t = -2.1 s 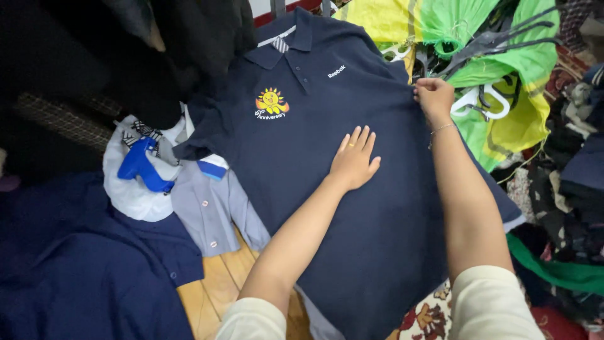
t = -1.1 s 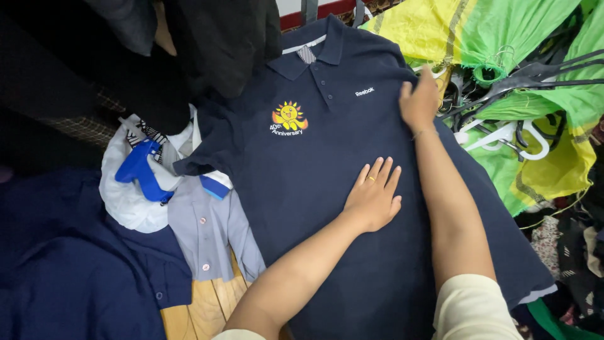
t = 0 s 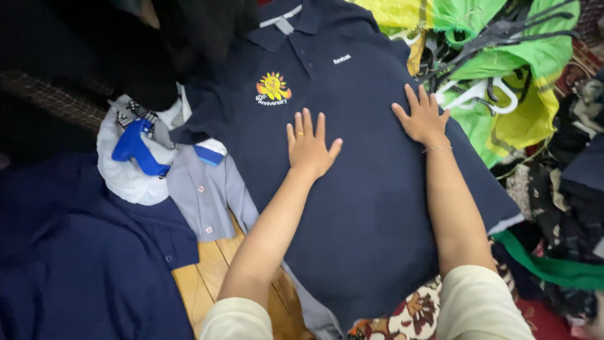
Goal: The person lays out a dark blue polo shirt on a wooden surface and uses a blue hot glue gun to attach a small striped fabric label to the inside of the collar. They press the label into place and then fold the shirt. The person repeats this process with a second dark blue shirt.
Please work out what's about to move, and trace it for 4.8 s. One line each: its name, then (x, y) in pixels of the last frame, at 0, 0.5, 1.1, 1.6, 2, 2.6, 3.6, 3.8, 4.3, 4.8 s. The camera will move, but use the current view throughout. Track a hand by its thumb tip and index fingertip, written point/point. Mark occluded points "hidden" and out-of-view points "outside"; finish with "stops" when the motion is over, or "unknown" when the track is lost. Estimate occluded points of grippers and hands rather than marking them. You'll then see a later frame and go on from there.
navy polo shirt with sun logo: (351, 156) (341, 157) (344, 161) (343, 174) (354, 182) (360, 122) stops
dark blue long-sleeved shirt: (75, 264) (75, 264) (75, 264) (75, 264) (75, 264) (75, 264) (75, 264) (75, 264) (75, 264) (94, 288)
left hand: (340, 142)/(320, 117) (402, 298)/(419, 254) outside/(402, 314) (383, 294)/(406, 281) (292, 202)/(282, 173) (274, 222)/(265, 189) outside outside outside outside
right hand: (394, 104)/(406, 86) (398, 150)/(409, 128) (469, 168)/(479, 174) (425, 209)/(440, 184) (313, 299)/(305, 257) outside/(248, 334) (74, 264)/(59, 262) (53, 255)/(33, 253) (3, 216)/outside outside

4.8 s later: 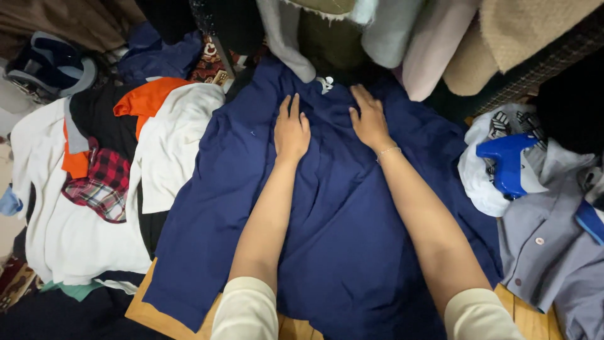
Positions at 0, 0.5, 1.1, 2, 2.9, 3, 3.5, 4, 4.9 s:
dark blue long-sleeved shirt: (321, 203) (318, 205) (313, 221) (316, 205) (333, 202) (331, 199) (343, 198) (347, 192) (355, 208)
left hand: (301, 114)/(297, 95) (294, 111)/(289, 94) (304, 110)/(315, 99) (287, 121)/(305, 119) (248, 115)/(246, 111) (258, 113)/(258, 107) (475, 144)/(482, 134) (476, 143)/(483, 131) (337, 111)/(337, 90)
right hand: (351, 108)/(349, 86) (359, 118)/(360, 110) (302, 210)/(303, 203) (418, 122)/(428, 116) (414, 123)/(423, 117) (414, 122)/(423, 116) (468, 120)/(457, 112) (509, 130)/(488, 115) (404, 124)/(396, 130)

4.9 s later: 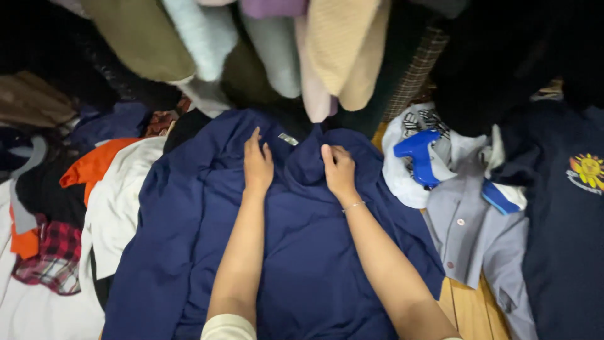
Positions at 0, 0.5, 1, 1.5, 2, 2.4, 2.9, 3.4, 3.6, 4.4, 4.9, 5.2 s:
dark blue long-sleeved shirt: (283, 236) (275, 242) (272, 242) (261, 249) (272, 258) (286, 271) (328, 287) (418, 303) (404, 304) (406, 307) (416, 321) (408, 310)
left hand: (264, 146)/(258, 128) (263, 137)/(251, 114) (226, 137)/(227, 138) (195, 157)/(197, 169) (214, 234)/(197, 200) (221, 222)/(220, 206) (294, 215)/(303, 204) (390, 196)/(392, 204) (369, 211)/(369, 216) (358, 228)/(353, 215) (458, 251)/(448, 236) (442, 246)/(442, 236)
right hand: (323, 147)/(320, 153) (284, 188)/(267, 184) (302, 177)/(284, 175) (315, 168)/(308, 161) (335, 209)/(330, 195) (384, 232)/(373, 218) (475, 239)/(469, 225) (603, 272)/outside (564, 280)/(549, 258) (545, 287)/(549, 254) (462, 238)/(461, 236) (459, 243)/(456, 236)

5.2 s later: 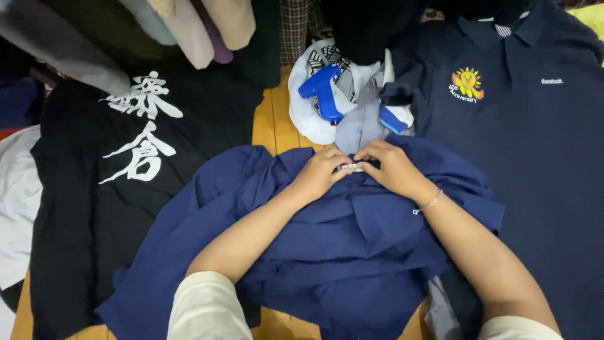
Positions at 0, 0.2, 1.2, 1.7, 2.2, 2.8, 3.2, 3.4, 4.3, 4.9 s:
blue tagging gun: (323, 91) (323, 91) (324, 94) (342, 72) (353, 86) (351, 100) (351, 103) (350, 104) (350, 106) (356, 106)
black and white striped tag: hidden hidden hidden hidden hidden (308, 109) (311, 105) (312, 105) (320, 110) (328, 102)
left hand: (351, 173)/(350, 164) (352, 174)/(352, 170) (310, 109)/(312, 102) (320, 113)/(316, 107) (307, 100)/(300, 91) (300, 95)/(299, 80) (311, 95)/(305, 79) (310, 94)/(307, 80) (321, 95)/(320, 81) (310, 92)/(316, 76)
right hand: (359, 166)/(356, 160) (358, 165)/(356, 159) (323, 125)/(331, 98) (363, 82)/(359, 73) (354, 113)/(345, 85) (352, 104)/(344, 96) (342, 106)/(340, 97) (342, 107)/(340, 99) (336, 101)/(328, 102) (334, 113)/(336, 101)

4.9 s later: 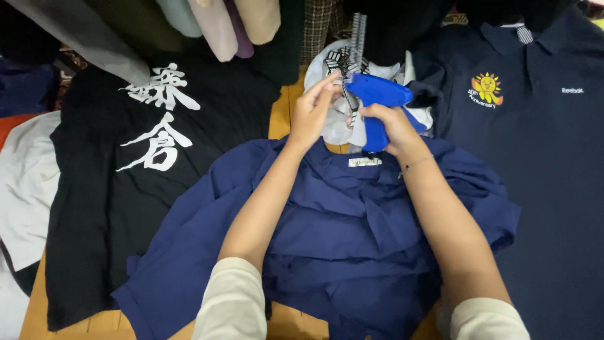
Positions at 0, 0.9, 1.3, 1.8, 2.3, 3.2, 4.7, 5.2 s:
blue tagging gun: (375, 104) (420, 161) (415, 166) (408, 173) (406, 172) (393, 182) stops
black and white striped tag: (348, 99) (398, 161) (390, 167) (382, 174) (381, 171) (368, 175) (360, 191) (359, 192)
left hand: (330, 88)/(338, 72) (357, 177)/(362, 166) (352, 168)/(354, 153) (350, 172)/(356, 147) (350, 171)/(359, 148) (352, 154)/(355, 159) (360, 169)/(357, 167) (361, 169)/(358, 168)
right hand: (355, 110)/(356, 98) (408, 158)/(396, 158) (400, 169)/(394, 167) (390, 181)/(387, 166) (391, 181)/(389, 161) (373, 186)/(373, 168) (378, 182)/(367, 200) (372, 183)/(370, 198)

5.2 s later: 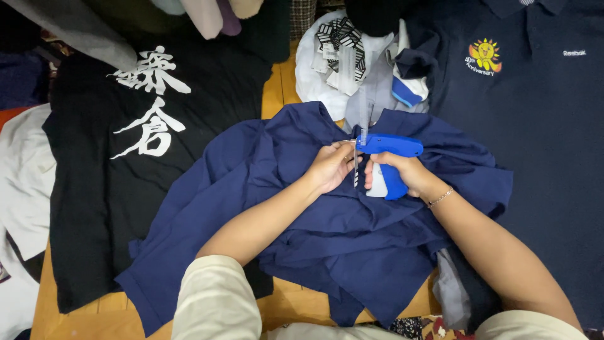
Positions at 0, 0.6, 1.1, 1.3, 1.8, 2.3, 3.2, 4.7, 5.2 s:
blue tagging gun: (389, 158) (390, 156) (390, 155) (390, 155) (392, 152) (395, 150) (396, 149) (354, 45) (342, 63)
black and white striped tag: (356, 168) (357, 168) (357, 168) (358, 167) (352, 159) (347, 146) (347, 142) (335, 134) (335, 134)
left hand: (357, 145)/(355, 144) (357, 146)/(354, 144) (357, 144)/(355, 143) (357, 144)/(356, 142) (350, 132)/(351, 137) (339, 126)/(344, 129) (344, 132)/(347, 119) (274, 89)/(287, 77) (296, 102)/(302, 88)
right hand: (368, 157)/(366, 173) (372, 154)/(376, 174) (374, 155)/(377, 176) (369, 154)/(365, 171) (373, 151)/(366, 167) (377, 147)/(369, 161) (379, 146)/(370, 159) (344, 71)/(365, 44) (352, 65)/(361, 53)

